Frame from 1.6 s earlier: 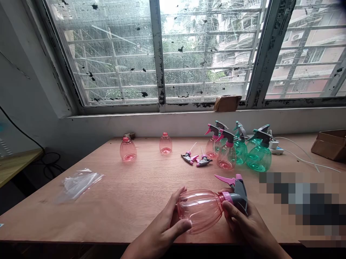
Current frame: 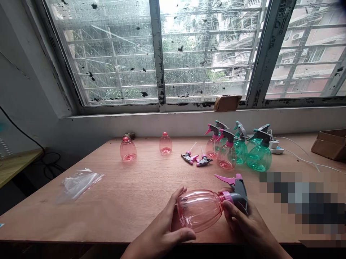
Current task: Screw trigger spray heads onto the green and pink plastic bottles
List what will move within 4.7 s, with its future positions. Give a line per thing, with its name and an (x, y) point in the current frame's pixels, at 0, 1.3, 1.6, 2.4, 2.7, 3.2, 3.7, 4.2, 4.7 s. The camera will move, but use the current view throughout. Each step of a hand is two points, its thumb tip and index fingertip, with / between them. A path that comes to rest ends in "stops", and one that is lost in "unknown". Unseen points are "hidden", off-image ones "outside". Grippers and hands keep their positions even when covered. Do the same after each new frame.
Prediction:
left hand: (193, 235)/(184, 188) (193, 238)/(184, 188) (190, 222)/(184, 188) (193, 243)/(182, 185) (184, 212)/(182, 187) (186, 217)/(182, 187) (190, 226)/(183, 186) (187, 217)/(181, 185) (189, 221)/(182, 186)
right hand: (224, 200)/(221, 201) (223, 200)/(229, 214) (223, 199)/(223, 205) (222, 201)/(230, 216) stops

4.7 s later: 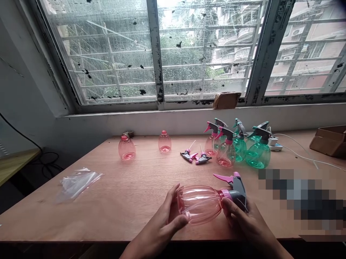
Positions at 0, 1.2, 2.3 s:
pink plastic bottle: (200, 204) (202, 210) (199, 215)
grey and pink trigger spray head: (237, 190) (243, 193) (246, 202)
left hand: (188, 219)/(181, 184) (194, 243)/(181, 185) (188, 242)/(184, 194)
right hand: (222, 197)/(228, 213) (231, 202)/(228, 200) (231, 209)/(221, 204)

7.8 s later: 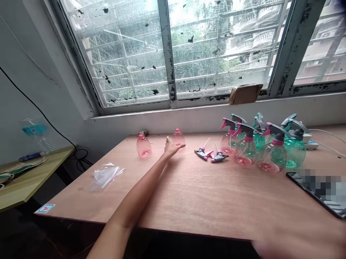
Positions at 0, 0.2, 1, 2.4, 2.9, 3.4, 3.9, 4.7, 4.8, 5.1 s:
pink plastic bottle: (179, 139) (180, 140) (182, 184) (199, 199) (219, 200) (220, 206) stops
grey and pink trigger spray head: (218, 157) (219, 158) (220, 164) (280, 184) (258, 184) (260, 192) (262, 191) stops
left hand: (180, 141)/(177, 138) (179, 140)/(177, 137) (179, 189)/(170, 170) (192, 203)/(187, 182) (217, 225)/(207, 183) (211, 217)/(208, 186) (212, 222)/(205, 184) (210, 221)/(200, 182) (213, 228)/(199, 181) (210, 220)/(199, 182)

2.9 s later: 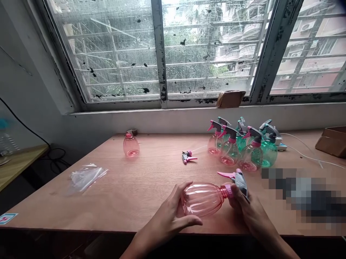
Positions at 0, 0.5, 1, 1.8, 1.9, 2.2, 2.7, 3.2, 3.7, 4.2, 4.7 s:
pink plastic bottle: (203, 199) (204, 205) (205, 204) (205, 204) (205, 204) (205, 203) (206, 203) (205, 200) (204, 201) (206, 206) (205, 203)
left hand: (201, 224)/(193, 184) (195, 217)/(194, 186) (197, 222)/(191, 185) (195, 221)/(187, 183) (197, 228)/(186, 182) (195, 220)/(186, 183) (195, 230)/(188, 184) (194, 228)/(189, 183) (195, 222)/(188, 184) (201, 238)/(190, 185) (197, 231)/(187, 183)
right hand: (230, 187)/(229, 193) (227, 194)/(232, 207) (227, 193)/(231, 208) (227, 193)/(230, 203) (227, 192)/(231, 203) (227, 193)/(234, 209) (230, 191)/(231, 204) (227, 192)/(232, 206) (227, 191)/(227, 203) (227, 193)/(230, 206) (227, 193)/(230, 208)

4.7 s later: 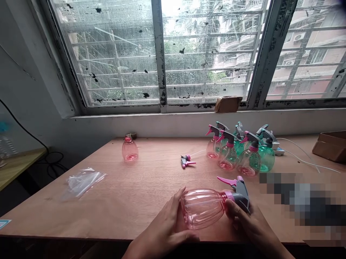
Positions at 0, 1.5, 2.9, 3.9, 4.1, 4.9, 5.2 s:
left hand: (195, 238)/(186, 188) (193, 231)/(185, 189) (196, 252)/(185, 191) (194, 245)/(183, 187) (192, 230)/(185, 189) (191, 220)/(186, 189) (193, 241)/(186, 190)

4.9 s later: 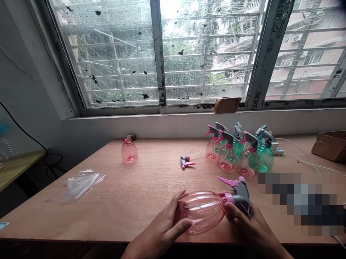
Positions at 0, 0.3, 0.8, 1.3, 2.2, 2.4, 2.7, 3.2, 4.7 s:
left hand: (190, 222)/(185, 190) (193, 242)/(185, 191) (191, 225)/(186, 191) (189, 220)/(185, 191) (190, 223)/(184, 189) (194, 244)/(184, 190) (194, 239)/(184, 190) (194, 246)/(185, 189) (193, 243)/(184, 189)
right hand: (225, 201)/(230, 217) (225, 201)/(229, 214) (225, 202)/(227, 213) (226, 202)/(223, 190) (226, 203)/(228, 211) (225, 202)/(229, 216) (225, 203)/(229, 215) (225, 203)/(229, 218) (226, 202)/(230, 214)

